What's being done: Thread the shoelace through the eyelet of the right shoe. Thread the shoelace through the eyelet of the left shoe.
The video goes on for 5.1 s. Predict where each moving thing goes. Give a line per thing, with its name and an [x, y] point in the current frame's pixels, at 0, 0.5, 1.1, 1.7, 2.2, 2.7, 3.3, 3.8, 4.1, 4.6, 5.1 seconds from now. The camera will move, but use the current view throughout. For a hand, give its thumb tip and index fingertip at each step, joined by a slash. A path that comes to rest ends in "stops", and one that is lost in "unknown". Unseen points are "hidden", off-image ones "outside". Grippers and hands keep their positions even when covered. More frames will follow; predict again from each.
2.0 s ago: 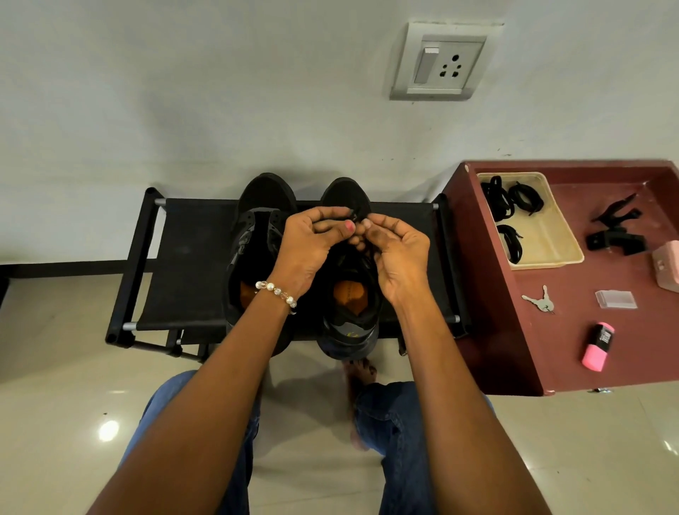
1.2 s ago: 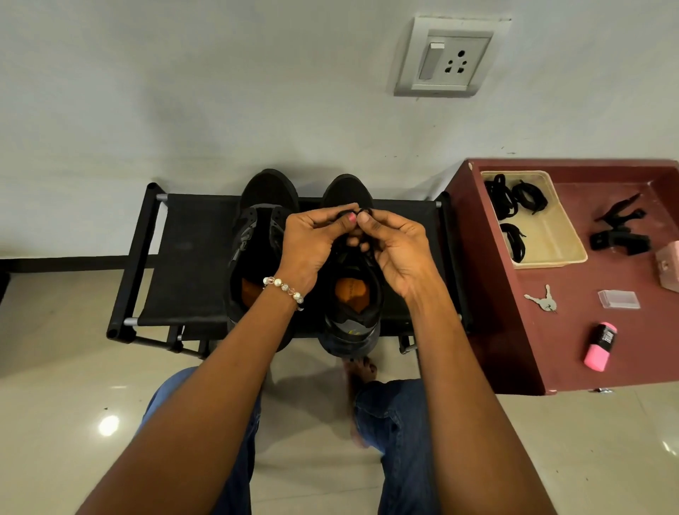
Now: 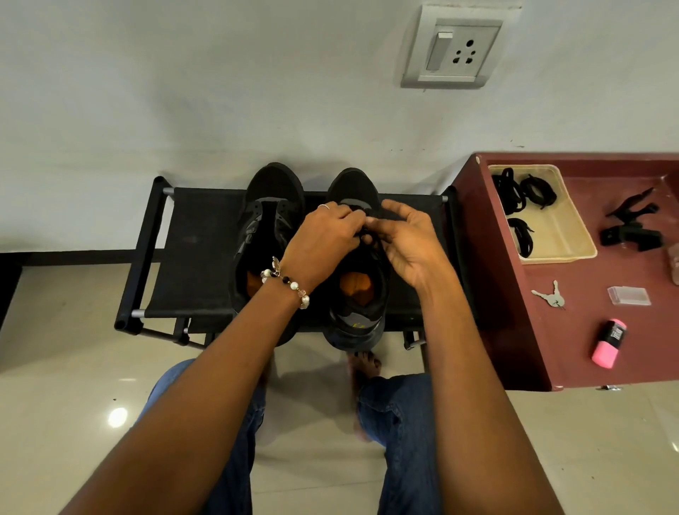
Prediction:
black shoelace: [367, 221] [355, 231] [352, 223] [357, 221] [358, 239] stops
black shoelace: [538, 190] [538, 190] [538, 190] [538, 190] [538, 190] [538, 190] [538, 190] [538, 190] [538, 190] [539, 183] [522, 158]
left hand: [352, 238]/[351, 230] [355, 221]/[353, 219] [335, 219]/[354, 207] [347, 216]/[349, 208] [305, 221]/[319, 222] [316, 244]/[332, 226] [328, 267]/[331, 268] [433, 217]/[444, 218] [484, 200]/[495, 198] [493, 181]/[498, 177] [485, 165]/[475, 165]
right hand: [366, 224]/[374, 205] [360, 235]/[368, 218] [366, 223]/[364, 215] [374, 221]/[367, 216] [407, 247]/[398, 254] [388, 254]/[387, 249] [387, 261]/[388, 254] [484, 223]/[475, 226] [560, 207]/[553, 203] [540, 193]/[546, 194] [528, 156]/[519, 164]

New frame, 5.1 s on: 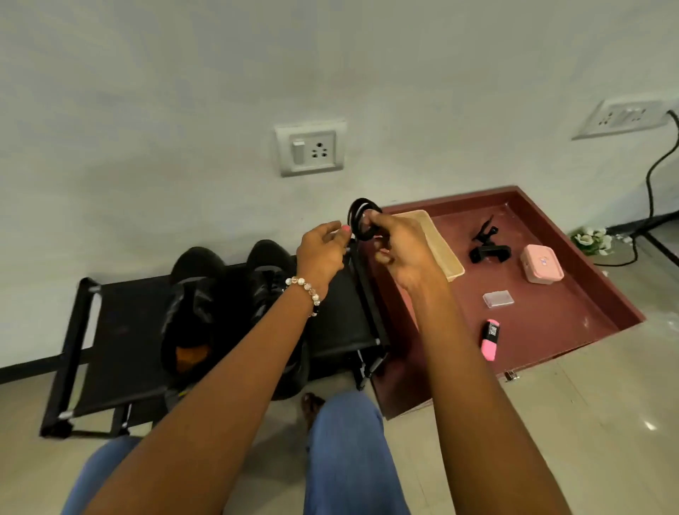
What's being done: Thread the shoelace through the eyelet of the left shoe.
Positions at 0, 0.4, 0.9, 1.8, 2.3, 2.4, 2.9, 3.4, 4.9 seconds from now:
black shoelace: [364, 219] [231, 291] [183, 337] [183, 283] [176, 285] [176, 284] [176, 285] [178, 285] [183, 289]
left hand: [346, 227]/[344, 226] [220, 297]/[223, 298] [157, 349]/[151, 331] [189, 290]/[167, 281] [174, 285]/[170, 282] [170, 285]/[167, 281] [164, 288]/[167, 284] [170, 287]/[171, 284] [176, 282]/[172, 278]
right hand: [369, 216]/[364, 223] [240, 293]/[229, 295] [259, 296]/[246, 284] [197, 272]/[183, 267] [184, 283]/[180, 278] [186, 282]/[180, 279] [183, 287]/[183, 287] [183, 288]/[184, 289] [184, 289]/[171, 290]

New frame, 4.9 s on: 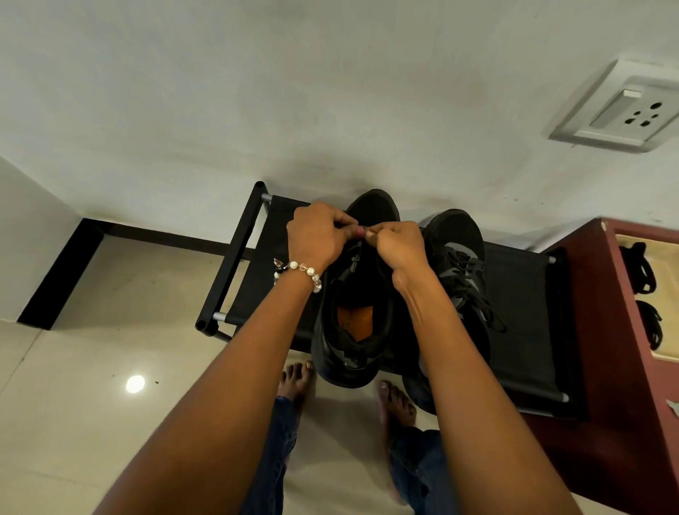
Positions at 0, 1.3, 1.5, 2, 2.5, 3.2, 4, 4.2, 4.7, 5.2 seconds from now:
black shoelace: [364, 236] [360, 231] [360, 232] [360, 233] [361, 231] [356, 230] [366, 226] [398, 205] [397, 199] [369, 192]
left hand: [363, 226]/[356, 219] [354, 230]/[354, 220] [354, 231]/[353, 220] [355, 235]/[355, 223] [345, 218]/[350, 225] [347, 230]/[339, 232] [357, 221]/[348, 199] [354, 206]/[332, 209] [358, 189]/[367, 195] [331, 187]/[338, 188]
right hand: [363, 236]/[353, 232] [353, 234]/[350, 236] [365, 232]/[361, 235] [371, 230]/[371, 234] [361, 232]/[362, 251] [367, 230]/[366, 240] [376, 204]/[377, 231] [403, 186]/[402, 213] [439, 209]/[431, 202] [408, 199]/[403, 212]

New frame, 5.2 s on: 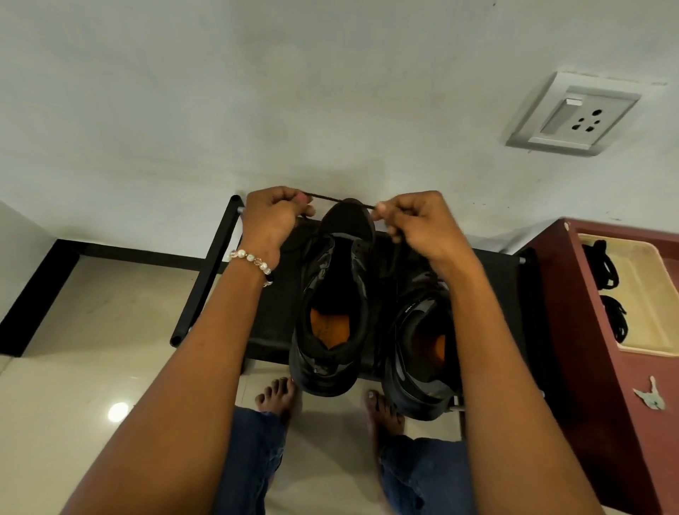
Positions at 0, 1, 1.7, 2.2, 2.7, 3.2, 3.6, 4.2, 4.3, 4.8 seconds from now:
black shoelace: [339, 201] [364, 213] [368, 214] [364, 199] [326, 200] [368, 216] [357, 218] [355, 233] [352, 230] [356, 246]
left hand: [303, 197]/[310, 198] [363, 217]/[362, 199] [363, 225]/[366, 205] [336, 185]/[339, 189] [270, 184]/[275, 193] [370, 223]/[372, 203] [335, 223]/[336, 210] [354, 224]/[356, 215] [348, 227]/[350, 223] [352, 241]/[350, 238]
right hand: [377, 206]/[373, 219] [368, 207]/[361, 221] [373, 212]/[362, 218] [379, 215]/[380, 181] [389, 220]/[379, 222] [363, 210]/[362, 217] [378, 211]/[375, 224] [357, 218]/[370, 207] [352, 219]/[368, 213] [353, 261]/[362, 253]

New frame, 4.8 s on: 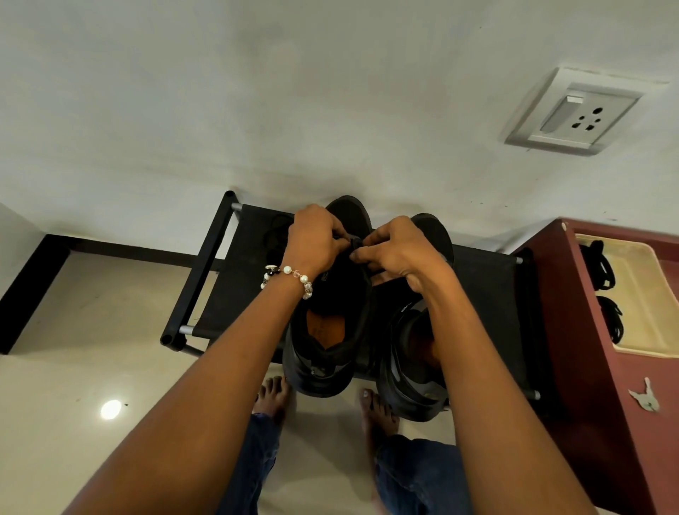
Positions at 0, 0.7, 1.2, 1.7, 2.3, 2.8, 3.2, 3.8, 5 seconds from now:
black shoelace: [352, 244] [356, 244] [352, 240] [355, 243] [353, 239] [355, 240] [353, 232] [348, 196] [371, 19]
left hand: [348, 240]/[346, 236] [345, 241]/[345, 238] [346, 242]/[345, 238] [349, 240]/[346, 240] [347, 245]/[337, 239] [345, 235]/[338, 237] [324, 217]/[326, 200] [346, 201]/[349, 194] outside
right hand: [349, 260]/[358, 251] [363, 245]/[363, 242] [360, 243]/[359, 237] [364, 247]/[362, 242] [363, 246]/[363, 242] [362, 246]/[362, 240] [386, 215]/[380, 217] [352, 197]/[355, 195] [317, 126]/[319, 102]

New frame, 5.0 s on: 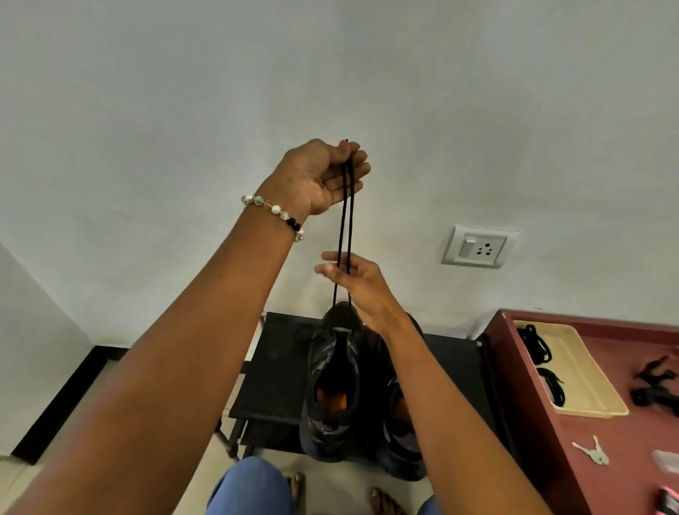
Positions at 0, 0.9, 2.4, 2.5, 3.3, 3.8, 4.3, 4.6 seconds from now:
black shoelace: [346, 228] [335, 289] [352, 278] [355, 275] [354, 304] [363, 308] [347, 321] [347, 311]
black shoe with orange insole: [333, 382] [337, 396] [332, 379] stops
left hand: [350, 153]/[358, 154] [358, 351]/[341, 350] [348, 247]/[359, 254] [356, 239]/[366, 247] [294, 286]/[283, 292] [329, 304]/[333, 320] [348, 311]/[347, 320] [313, 307]/[318, 309]
right hand: [323, 270]/[323, 257] [348, 286]/[337, 289] [320, 348]/[358, 339] [323, 353]/[352, 345] [362, 279]/[358, 280] [401, 303]/[391, 310] [342, 321]/[339, 312] [380, 309]/[375, 318]

